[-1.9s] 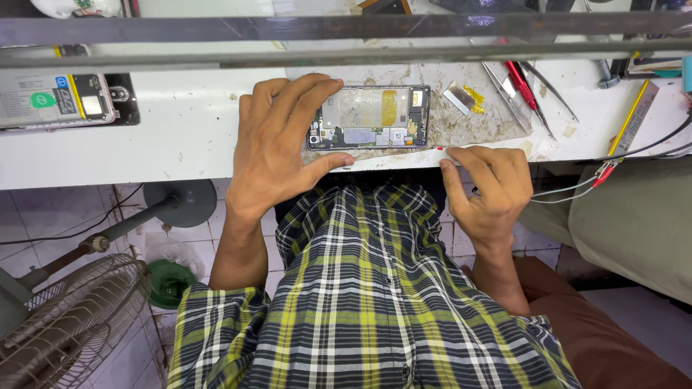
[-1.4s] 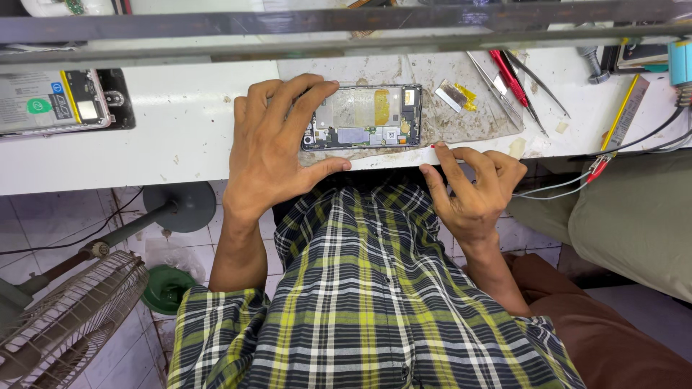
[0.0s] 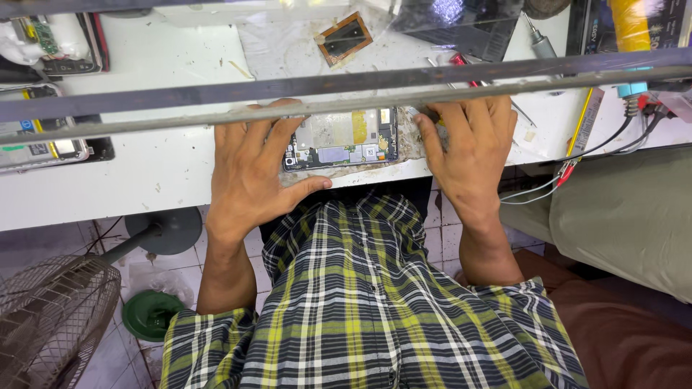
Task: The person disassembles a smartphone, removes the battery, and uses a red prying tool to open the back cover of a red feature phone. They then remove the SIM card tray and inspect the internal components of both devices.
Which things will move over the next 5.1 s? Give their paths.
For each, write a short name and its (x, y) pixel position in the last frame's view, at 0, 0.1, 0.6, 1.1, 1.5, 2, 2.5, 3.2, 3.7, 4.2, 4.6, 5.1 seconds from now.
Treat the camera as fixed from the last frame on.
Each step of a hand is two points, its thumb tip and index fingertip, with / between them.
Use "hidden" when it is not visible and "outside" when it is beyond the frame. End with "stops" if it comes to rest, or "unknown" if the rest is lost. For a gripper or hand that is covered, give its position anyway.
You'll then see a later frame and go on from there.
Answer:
small gray rectangular sheet: (429, 112) (423, 114) (633, 45) hidden hidden hidden hidden hidden hidden hidden hidden hidden
black phone panel: (454, 27) (454, 27) (454, 27) (454, 27) (454, 27) (454, 27) (454, 27) (454, 27) (454, 27) (454, 27) (425, 22) (457, 26)
left hand: (330, 186)/(302, 113) (330, 186)/(303, 113) (330, 181)/(309, 104) (329, 183)/(304, 111) (321, 182)/(309, 150) (307, 174)/(308, 163) (287, 179)/(290, 167) (292, 131)/(284, 109) (289, 78)/(281, 36) (296, 79)/(277, 33) (268, 102)/(254, 75) (290, 146)/(270, 123)
right hand: (421, 120)/(433, 107) (420, 121)/(432, 114) (678, 69)/(662, 72) (434, 124)/(447, 104) (433, 150)/(445, 136) (441, 147)/(442, 141) (441, 144)/(443, 138) (427, 133)/(437, 118) (284, 9)/outside (269, 8)/outside (405, 2)/outside (439, 62)/(474, 23)

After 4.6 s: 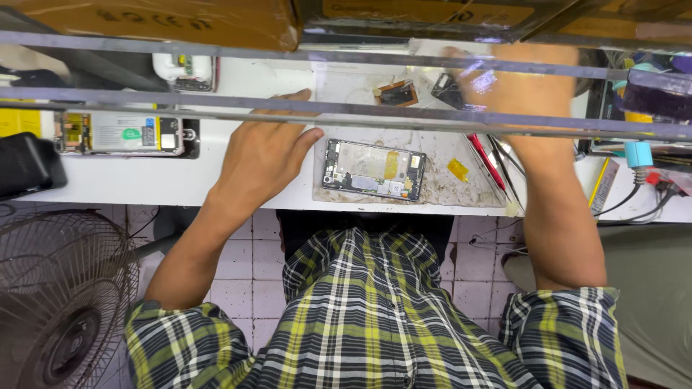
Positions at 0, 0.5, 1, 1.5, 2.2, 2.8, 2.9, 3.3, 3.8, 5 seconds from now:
red screwdriver: (488, 163) (488, 163) (488, 163) (488, 163) (488, 163) (488, 163) (490, 159) (497, 150) (456, 154) (467, 148)
black phone panel: (465, 91) (490, 98) (483, 84) hidden hidden hidden hidden hidden hidden hidden
left hand: (319, 136)/(312, 112) (331, 175)/(318, 153) (334, 172)/(321, 150) (344, 168)/(328, 146) (342, 174)/(326, 151) (344, 179)/(336, 150) (357, 194)/(344, 154) (363, 202)/(349, 153) stops
right hand: (447, 72)/(473, 53) (470, 122)/(503, 95) (475, 113)/(510, 84) (401, 60)/(443, 45) (407, 110)/(398, 91) (434, 106)/(441, 91) (441, 151)/(457, 143) (481, 151)/(497, 145) (460, 160)/(468, 150) (466, 146)/(482, 129)

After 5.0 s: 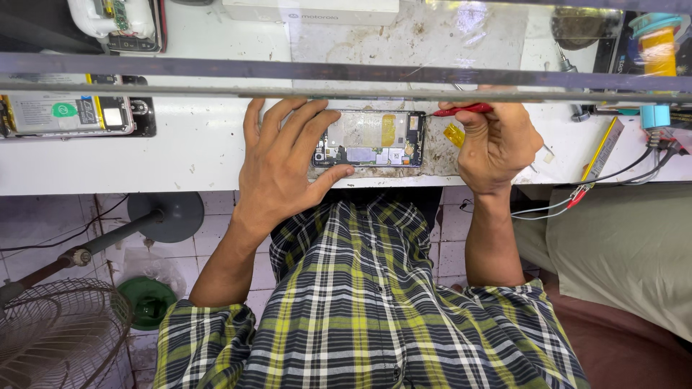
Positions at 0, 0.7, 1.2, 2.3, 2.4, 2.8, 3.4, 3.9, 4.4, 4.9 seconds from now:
red screwdriver: (465, 109) (456, 104) (452, 104) (487, 143) (487, 142) (445, 147) (501, 131) (542, 77) stops
dark curved tweezers: (533, 139) (533, 139) (533, 139) (533, 139) (533, 139) (533, 139) hidden hidden (516, 88) (555, 106)
left hand: (354, 173)/(333, 115) (354, 174)/(332, 114) (354, 173)/(332, 114) (356, 177)/(333, 117) (357, 177)/(333, 116) (357, 174)/(336, 116) (356, 176)/(335, 117) (352, 175)/(330, 120) (344, 175)/(317, 119) (347, 176)/(319, 120)
right hand: (460, 107)/(479, 87) (448, 111)/(456, 89) (445, 114)/(461, 87) (457, 141)/(527, 123) (454, 141)/(524, 123) (451, 150)/(461, 139) (506, 129)/(523, 133) (518, 127)/(526, 116) (506, 125)/(522, 115) (483, 135)/(500, 123)

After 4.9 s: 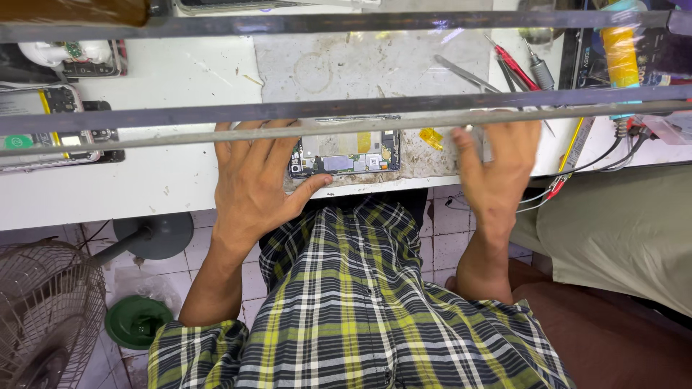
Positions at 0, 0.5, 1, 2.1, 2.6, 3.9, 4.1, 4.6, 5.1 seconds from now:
yellow tape piece: (431, 138) (440, 199) hidden hidden hidden hidden hidden hidden hidden
white earbud case with green circuit board: (65, 52) (65, 52) (65, 52) (65, 52) (65, 52) outside (25, 3) (362, 149) (365, 150)
left hand: (330, 181)/(298, 128) (320, 182)/(292, 133) (306, 180)/(276, 127) (349, 170)/(327, 115) (348, 168)/(324, 113) (99, 52)/outside (80, 27)/outside (343, 146)/(355, 113) (359, 160)/(347, 147)
right hand: (463, 131)/(478, 118) (442, 197)/(449, 192) (425, 217)/(419, 206) (440, 123)/(439, 121) (430, 120)/(432, 118) (419, 118)/(420, 109) (415, 120)/(417, 112) (372, 159)/(385, 134) (375, 154)/(383, 138)

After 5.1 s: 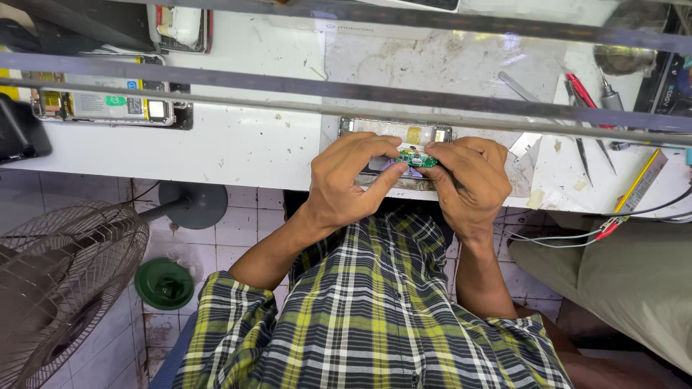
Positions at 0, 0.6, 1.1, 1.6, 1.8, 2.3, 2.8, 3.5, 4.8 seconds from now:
left hand: (404, 166)/(394, 151) (391, 162)/(386, 158) (394, 159)/(391, 147) (390, 162)/(391, 150) (391, 159)/(390, 148) (379, 159)/(381, 154) (375, 158)/(379, 155) (374, 163)/(379, 158) (396, 170)/(391, 163)

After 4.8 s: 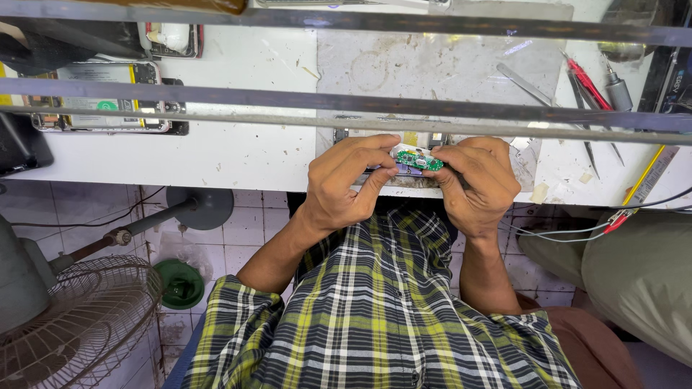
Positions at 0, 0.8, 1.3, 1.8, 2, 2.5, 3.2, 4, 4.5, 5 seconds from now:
white earbud case with green circuit board: (416, 158) (418, 162) (413, 167) (415, 166) (421, 167) (420, 168) (423, 167) (423, 172) (424, 170) (416, 181)
left hand: (396, 167)/(390, 160) (405, 179)/(393, 149) (397, 171)/(394, 158) (398, 180)/(396, 170) (400, 184)/(405, 148) (392, 171)/(402, 150) (394, 168)/(403, 149) (398, 169)/(416, 148) (396, 167)/(415, 147) (388, 165)/(419, 148)
right hand: (424, 164)/(436, 151) (423, 169)/(435, 154) (421, 174)/(434, 155) (423, 184)/(445, 155) (427, 185)/(452, 161) (423, 189)/(445, 147) (428, 185)/(448, 141) (448, 163)/(441, 154) (454, 158)/(443, 147) (441, 151)/(437, 154)

